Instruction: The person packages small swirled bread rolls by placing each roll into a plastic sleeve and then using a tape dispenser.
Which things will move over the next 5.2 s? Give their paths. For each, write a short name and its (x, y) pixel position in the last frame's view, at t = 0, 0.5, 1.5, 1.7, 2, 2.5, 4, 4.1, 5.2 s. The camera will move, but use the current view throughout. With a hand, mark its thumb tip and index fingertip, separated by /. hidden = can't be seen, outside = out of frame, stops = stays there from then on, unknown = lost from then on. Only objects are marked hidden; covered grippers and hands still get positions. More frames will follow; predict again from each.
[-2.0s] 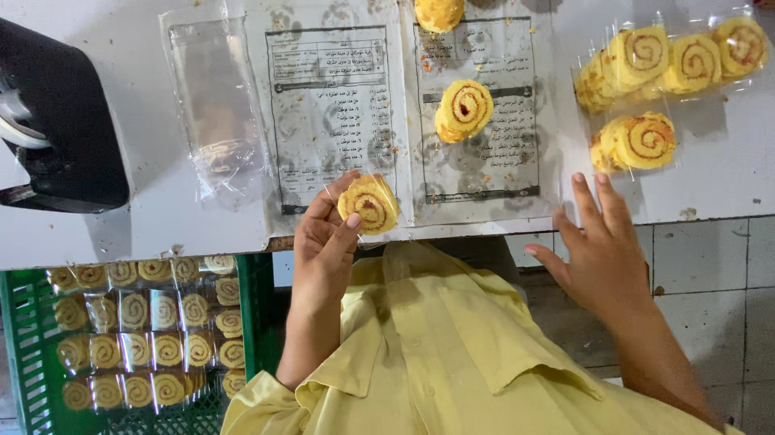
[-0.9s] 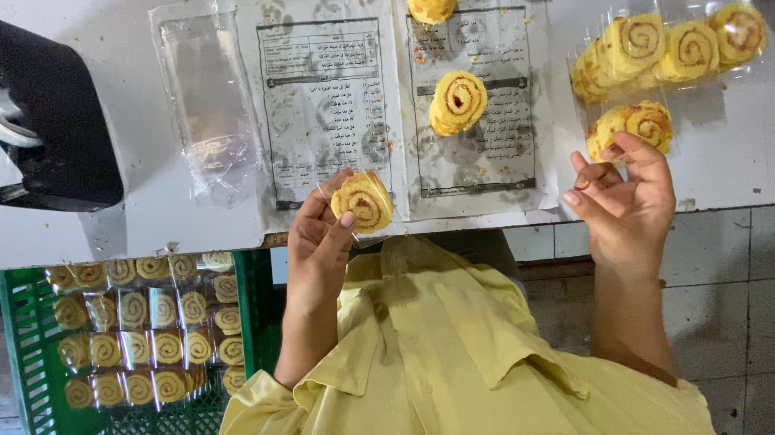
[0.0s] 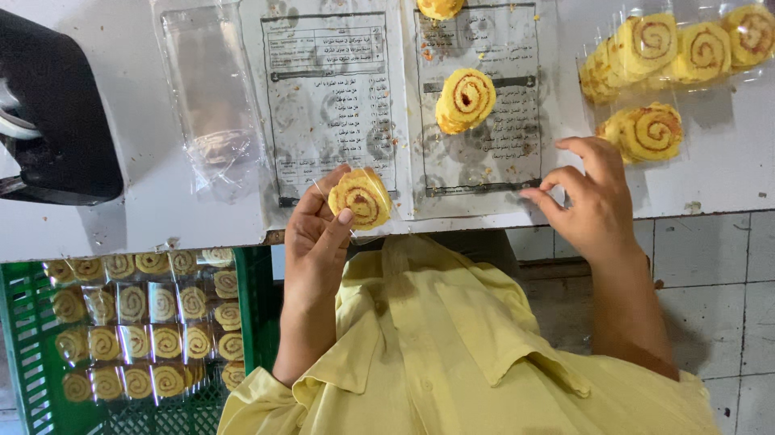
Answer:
swirled roll slice in plastic sleeve: (360, 201) (358, 201) (372, 189) (371, 185) (388, 195) (366, 211) stops
left hand: (347, 212)/(343, 173) (346, 213)/(341, 173) (358, 205)/(343, 162) (361, 207)/(342, 165) (350, 224)/(312, 178) (357, 221)/(354, 199) (362, 220)/(358, 199) stops
right hand: (520, 190)/(550, 187) (521, 206)/(535, 171) (405, 216)/(396, 180) (379, 203)/(375, 185) (394, 213)/(393, 183) (394, 221)/(379, 199) (397, 205)/(394, 192) (400, 207)/(399, 191) (395, 205)/(392, 189)

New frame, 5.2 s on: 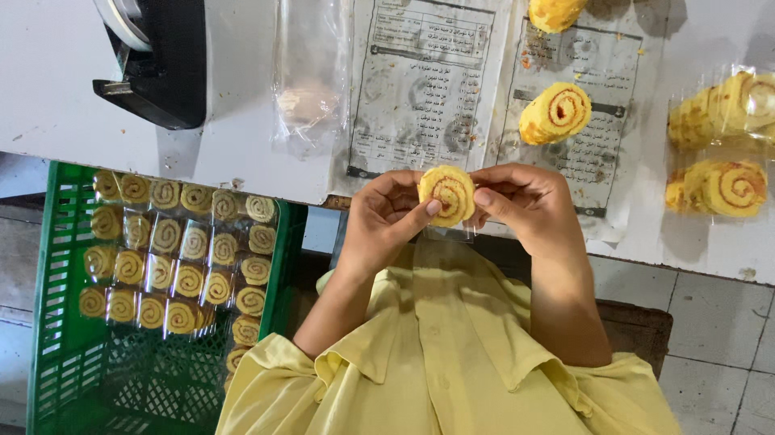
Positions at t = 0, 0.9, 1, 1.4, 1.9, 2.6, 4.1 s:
swirled roll slice in plastic sleeve: (447, 196) (433, 191) (421, 189) (290, 192) (223, 217) (218, 220) (282, 206)
left hand: (440, 205)/(430, 181) (429, 203)/(415, 179) (420, 204)/(401, 178) (273, 207)/(251, 194) (191, 237)/(170, 225) (184, 238)/(167, 228) (253, 225)/(237, 212)
right hand: (473, 196)/(472, 180) (451, 201)/(454, 179) (438, 199)/(440, 178) (248, 119)/(258, 96) (145, 61)/(161, 61) (125, 68)/(141, 62) (271, 113)/(269, 114)

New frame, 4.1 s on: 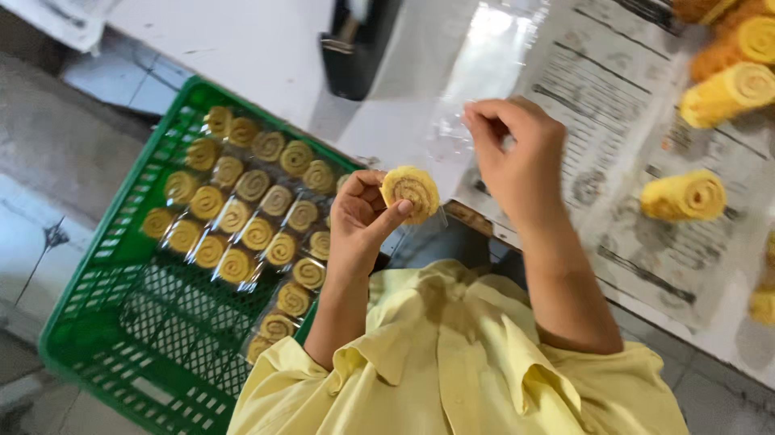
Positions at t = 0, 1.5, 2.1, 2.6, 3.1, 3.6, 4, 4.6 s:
swirled roll slice in plastic sleeve: (409, 195) (601, 280) outside outside stops
left hand: (406, 203)/(390, 186) (611, 298)/(599, 262) (635, 296)/(636, 278) (619, 276)/(617, 264) (458, 189)/(470, 178) (463, 166)/(462, 137) (441, 161)/(455, 145) (437, 154)/(435, 159)
right hand: (469, 112)/(467, 113) (631, 302)/(673, 244) outside outside (553, 292)/(568, 277) (658, 295)/(660, 270) (644, 269)/(624, 249) (743, 300)/(692, 277)

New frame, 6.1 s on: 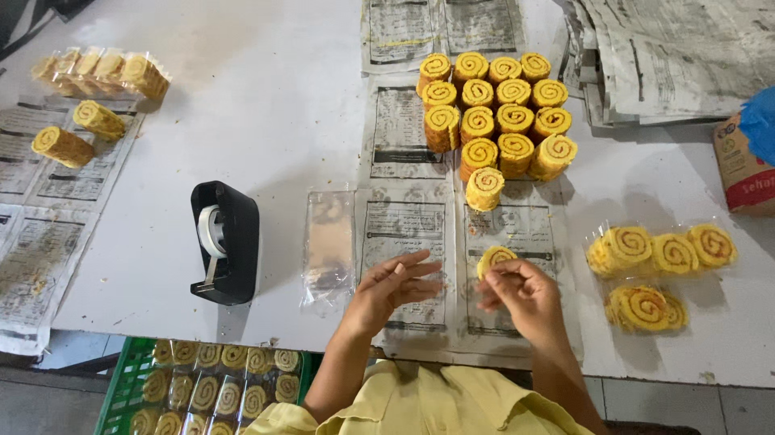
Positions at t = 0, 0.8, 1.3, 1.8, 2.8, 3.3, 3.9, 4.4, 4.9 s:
swirled roll slice: (498, 262) (498, 262) (494, 268) (500, 272) (462, 259) (461, 267) (461, 266) (452, 277) (447, 283)
clear plastic sleeve: (458, 284) (490, 271) (396, 282) (400, 285) (430, 284) (432, 304) (451, 275) (455, 280) (451, 286)
left hand: (404, 266)/(427, 256) (421, 270)/(450, 249) (383, 265)/(406, 236) (385, 265)/(415, 242) (420, 285)/(442, 250) (426, 279)/(445, 253) (441, 279)/(447, 259) (444, 277)/(438, 270) (446, 282)/(438, 265)
right hand: (490, 281)/(489, 274) (518, 250)/(513, 244) (515, 278)/(480, 272) (515, 286)/(493, 267) (442, 267)/(468, 238) (452, 288)/(473, 244) (456, 280)/(478, 248) (483, 283)/(474, 261) (479, 283)/(478, 268)

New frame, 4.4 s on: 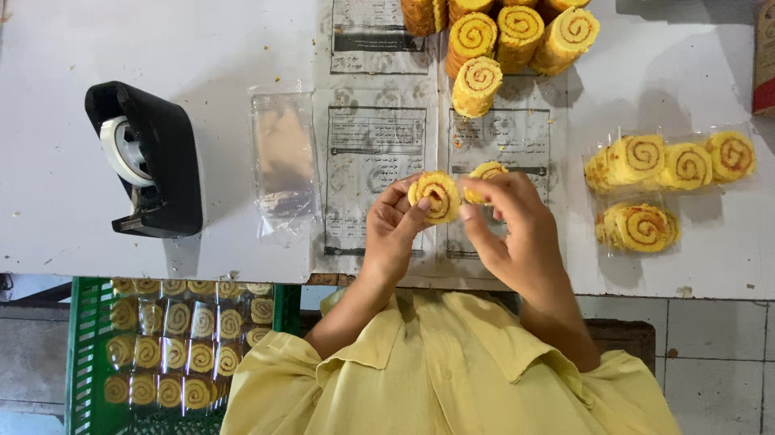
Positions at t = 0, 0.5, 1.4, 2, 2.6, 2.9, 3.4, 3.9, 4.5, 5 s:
swirled roll slice: (434, 198) (428, 205) (439, 216) (445, 218) (430, 209) (422, 201) (393, 210) (379, 210) (355, 211) (363, 208)
clear plastic sleeve: (436, 198) (431, 205) (442, 217) (445, 221) (431, 212) (425, 203) (399, 207) (384, 206) (361, 205) (369, 204)
left hand: (424, 199)/(417, 190) (426, 205)/(417, 184) (445, 228)/(426, 183) (447, 235)/(444, 194) (417, 218)/(418, 180) (243, 225)/(240, 199) (134, 210)/(136, 203) (121, 207)/(123, 218) (142, 228)/(156, 243) (140, 231)/(145, 243)
right hand: (470, 209)/(460, 182) (466, 210)/(466, 190) (447, 229)/(464, 258) (433, 282)/(447, 244) (436, 221)/(435, 224) (427, 205)/(429, 210) (401, 213)/(402, 215) (388, 214)/(391, 218) (364, 216)/(366, 215) (372, 213)/(373, 211)

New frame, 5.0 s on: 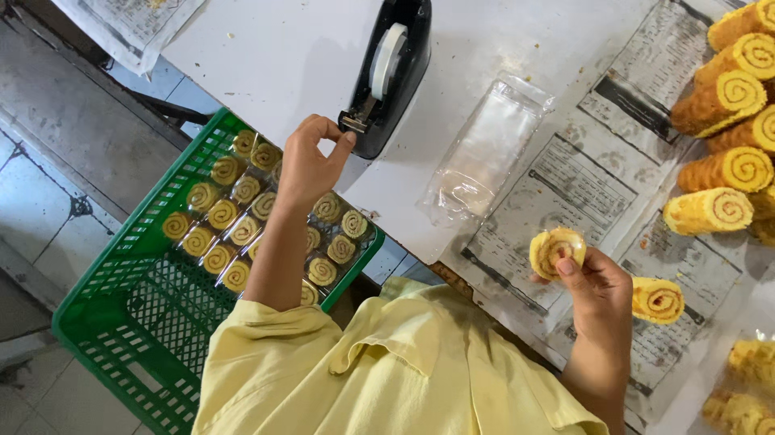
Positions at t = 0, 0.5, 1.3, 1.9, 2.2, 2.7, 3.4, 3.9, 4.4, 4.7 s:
swirled roll slice: (557, 253) (568, 258) (612, 290) (620, 301) (620, 305) (634, 312) (639, 332) outside outside outside
clear plastic sleeve: (558, 251) (569, 257) (611, 292) (619, 303) (619, 307) (633, 314) (640, 336) outside outside outside
left hand: (348, 134)/(343, 145) (337, 172)/(337, 174) (601, 309)/(594, 306) (599, 309)/(583, 301) (601, 315)/(584, 302) (618, 326)/(605, 264) (638, 365)/(657, 299) (724, 434)/(731, 407) (740, 426)/(733, 393) outside
right hand: (558, 261)/(554, 258) (565, 269)/(564, 271) (613, 302)/(611, 297) (631, 320)/(628, 318) (631, 329)/(629, 324) (640, 333)/(637, 325) (662, 347)/(641, 340) outside outside outside

